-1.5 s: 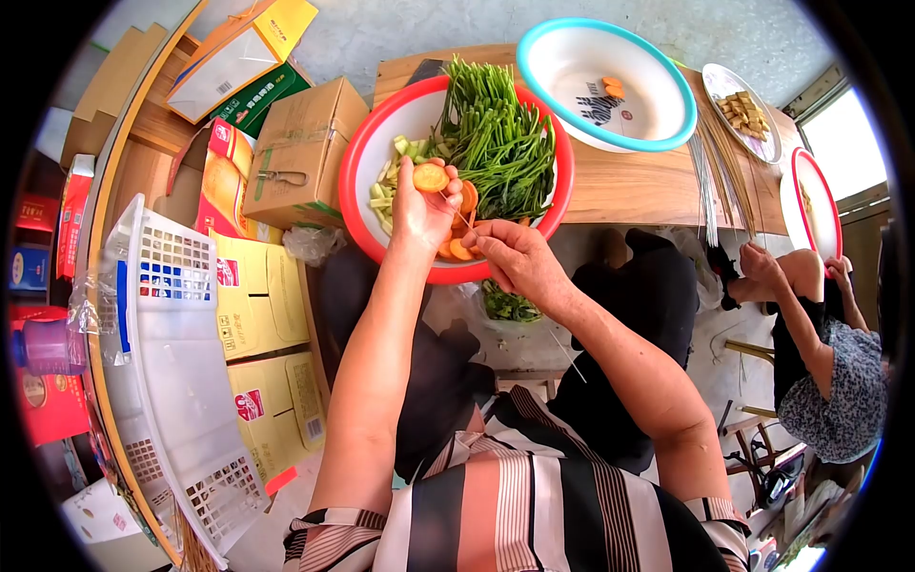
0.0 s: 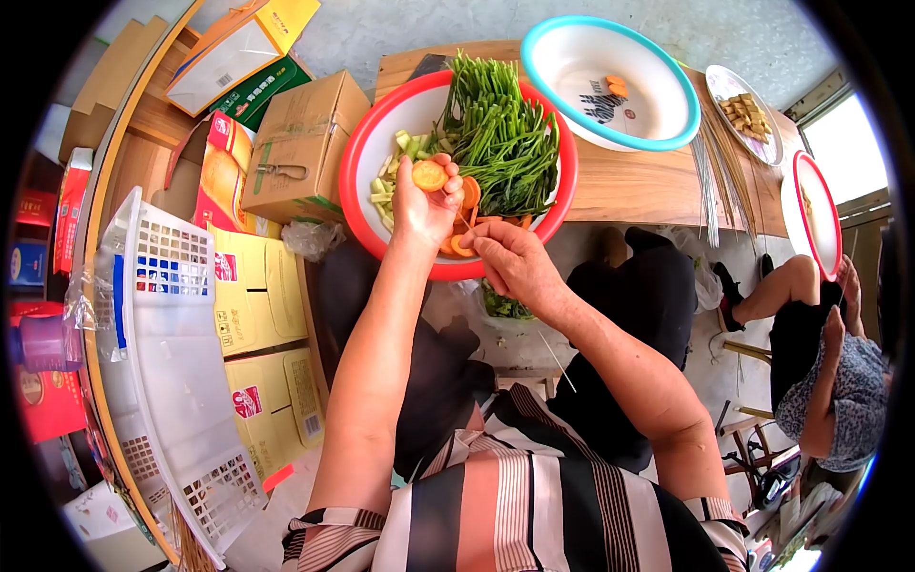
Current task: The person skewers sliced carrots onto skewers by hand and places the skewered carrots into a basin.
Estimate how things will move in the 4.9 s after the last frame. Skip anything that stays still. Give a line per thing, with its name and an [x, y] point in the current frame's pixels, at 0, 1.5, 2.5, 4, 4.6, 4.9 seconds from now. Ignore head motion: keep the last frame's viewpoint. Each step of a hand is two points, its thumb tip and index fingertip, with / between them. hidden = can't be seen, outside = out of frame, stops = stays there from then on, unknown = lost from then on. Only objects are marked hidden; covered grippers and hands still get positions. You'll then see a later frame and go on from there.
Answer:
thin metal skewer: [512, 296] [510, 294] [514, 268] [502, 275] [522, 257] [562, 237]
round carrot slice: hidden [434, 176] [437, 176] [450, 185] [478, 172] [539, 152]
right hand: [478, 243]/[468, 251] [476, 240]/[466, 251] [481, 234]/[455, 226] [467, 211]/[456, 213] [496, 199]/[484, 207] [550, 183]/[535, 191]

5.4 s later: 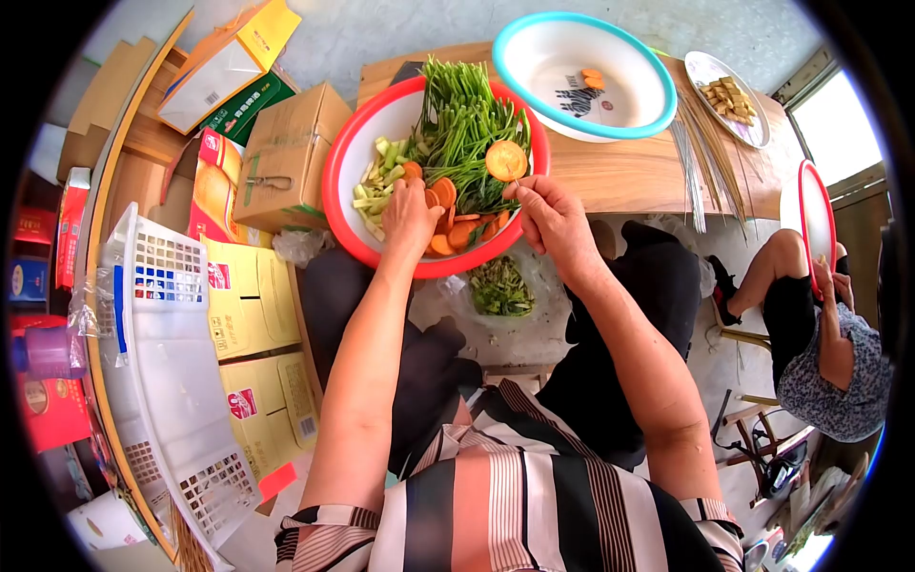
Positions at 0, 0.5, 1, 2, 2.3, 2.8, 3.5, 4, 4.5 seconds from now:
thin metal skewer: [540, 243] [514, 257] [498, 252] [501, 256] [502, 256] [497, 261] [493, 263] [490, 268] [484, 270]
round carrot slice: [506, 160] [473, 194] [458, 198] [462, 200] [463, 199] [454, 210] [450, 213] [447, 216] [442, 218]
left hand: [438, 208]/[420, 189] [386, 158]/[413, 151] [386, 149]/[404, 145] [384, 149]/[402, 140] [389, 149]/[407, 140] [372, 152]/[409, 143] [372, 154]/[401, 142] stops
right hand: [522, 189]/[509, 200] [493, 219]/[483, 230] [480, 225]/[468, 235] [482, 227]/[471, 237] [484, 222]/[473, 235] [476, 239]/[467, 247] [470, 239]/[461, 249] [468, 242]/[461, 251] [463, 246]/[456, 254]

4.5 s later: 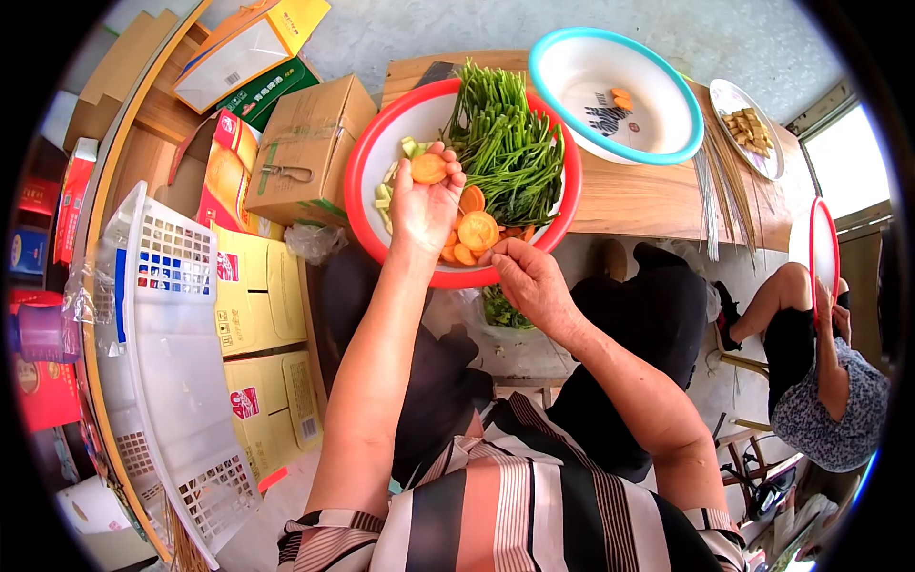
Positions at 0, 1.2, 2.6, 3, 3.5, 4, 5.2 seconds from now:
thin metal skewer: [516, 287] [511, 275] [633, 154] [667, 135] [658, 133] hidden hidden
round carrot slice: [478, 230] [473, 208] [583, 86] [644, 97] [639, 102] stops
round carrot slice: [429, 169] [455, 178] [563, 60] [635, 85] [632, 95] stops
left hand: [405, 157]/[439, 147] [435, 164]/[470, 156] [418, 150]/[454, 147] [440, 149]/[476, 152] [458, 141]/[495, 155] [465, 155]/[497, 165] [495, 168]/[517, 173]
right hand: [497, 261]/[489, 268] [487, 237]/[476, 247] [621, 154]/[618, 155] [658, 125]/[656, 128] [647, 125]/[652, 128] [720, 182]/[721, 187] [608, 257]/[606, 269]

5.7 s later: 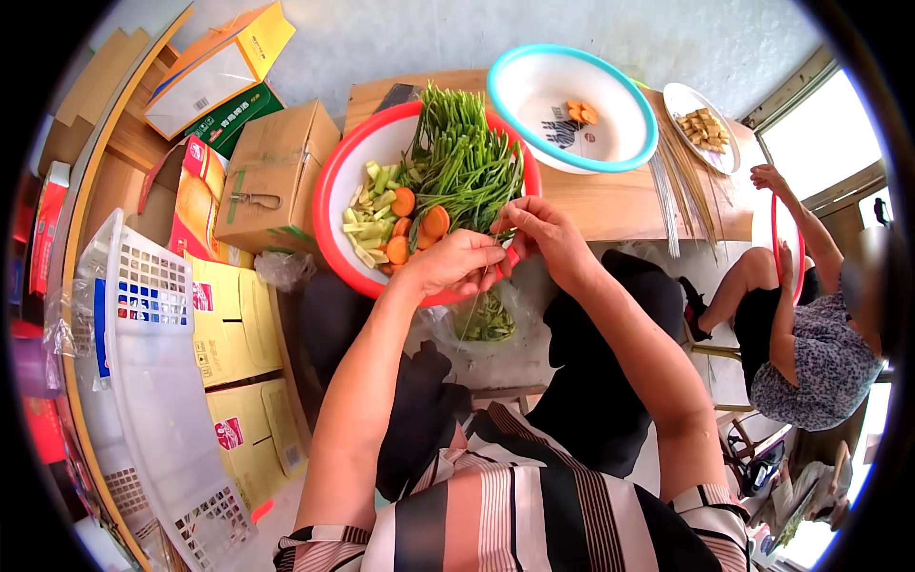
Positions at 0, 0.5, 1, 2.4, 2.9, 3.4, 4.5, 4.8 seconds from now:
thin metal skewer: [483, 275] hidden hidden hidden [528, 272] [577, 278] [534, 281] [520, 280]
left hand: [503, 246]/[504, 268] [481, 217]/[488, 227] [487, 242]/[482, 271] [510, 343]/[509, 332] [503, 250]/[510, 245] [451, 264]/[457, 251] [468, 201]/[474, 198] [455, 179]/[481, 179]
right hand: [515, 207]/[504, 214] [534, 188]/[517, 181] [557, 172]/[539, 168] [593, 187]/[577, 191] [536, 242]/[525, 250] [554, 214]/[534, 218] [497, 215]/[494, 224] [489, 207]/[490, 223]

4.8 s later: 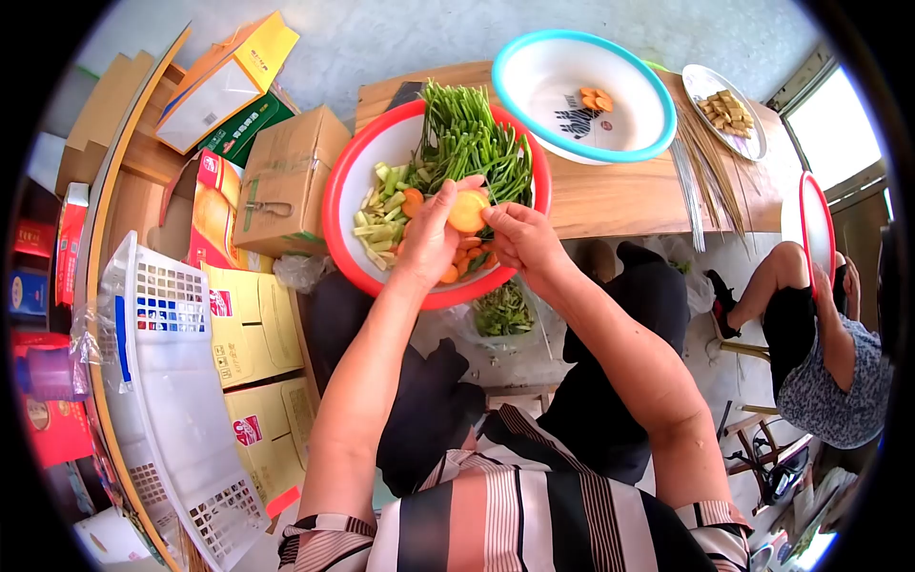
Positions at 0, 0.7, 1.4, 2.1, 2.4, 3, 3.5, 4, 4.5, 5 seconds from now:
thin metal skewer: [522, 283] [501, 287] [499, 288] [500, 294] [494, 294] [491, 296] [490, 294] [491, 294] [529, 250] [547, 260]
large yellowish carrot slice: [467, 210] [406, 194] [406, 192] [413, 190] [416, 191] [426, 198] [441, 207] [429, 202] [491, 169] [511, 178]
left hand: [447, 182]/[479, 179] [381, 185]/[420, 178] [385, 181]/[424, 176] [389, 176]/[431, 174] [391, 177]/[433, 176] [400, 183]/[441, 182] [411, 189]/[456, 190] [400, 188]/[442, 185] [373, 178]/[403, 171] [459, 226]/[443, 210]
right hand: [487, 209]/[490, 224] [468, 241]/[454, 255] [467, 249]/[449, 259] [470, 255]/[454, 262] [467, 257]/[453, 262] [464, 245]/[446, 250] [461, 232]/[445, 241] [458, 243]/[453, 256] [505, 198]/[491, 209] [526, 210]/[511, 217]

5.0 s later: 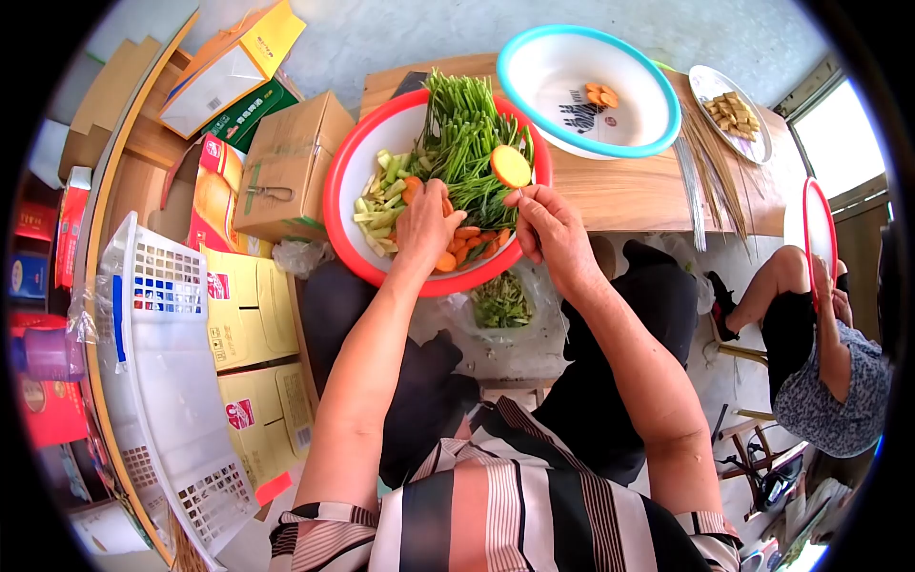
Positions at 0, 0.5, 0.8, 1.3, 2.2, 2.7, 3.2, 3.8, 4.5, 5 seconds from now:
thin metal skewer: [545, 249] [532, 250] [508, 259] [494, 266] [495, 266] [497, 267] [499, 267] [492, 260] [486, 267] [486, 268]
large yellowish carrot slice: [510, 166] [496, 178] [463, 197] [449, 211] [449, 212] [451, 212] [453, 213] [443, 201] [439, 212] [439, 213]
round carrot slice: [442, 207] [431, 181] [403, 163] [396, 158] [395, 159] [398, 160] [402, 158] [404, 162] [385, 160] [385, 160]
left hand: [459, 214]/[443, 198] [413, 183]/[414, 179] [390, 158]/[411, 149] [372, 153]/[411, 149] [372, 153]/[409, 149] [377, 151]/[412, 149] [379, 149]/[417, 145] [377, 153]/[417, 147] [359, 155]/[401, 143] [362, 153]/[404, 142]
right hand: [525, 198]/[509, 205] [515, 209]/[501, 219] [486, 227]/[476, 240] [472, 243]/[463, 252] [473, 241]/[463, 252] [473, 241]/[462, 252] [473, 243]/[465, 254] [466, 231]/[453, 243] [465, 240]/[450, 253] [466, 242]/[451, 255]

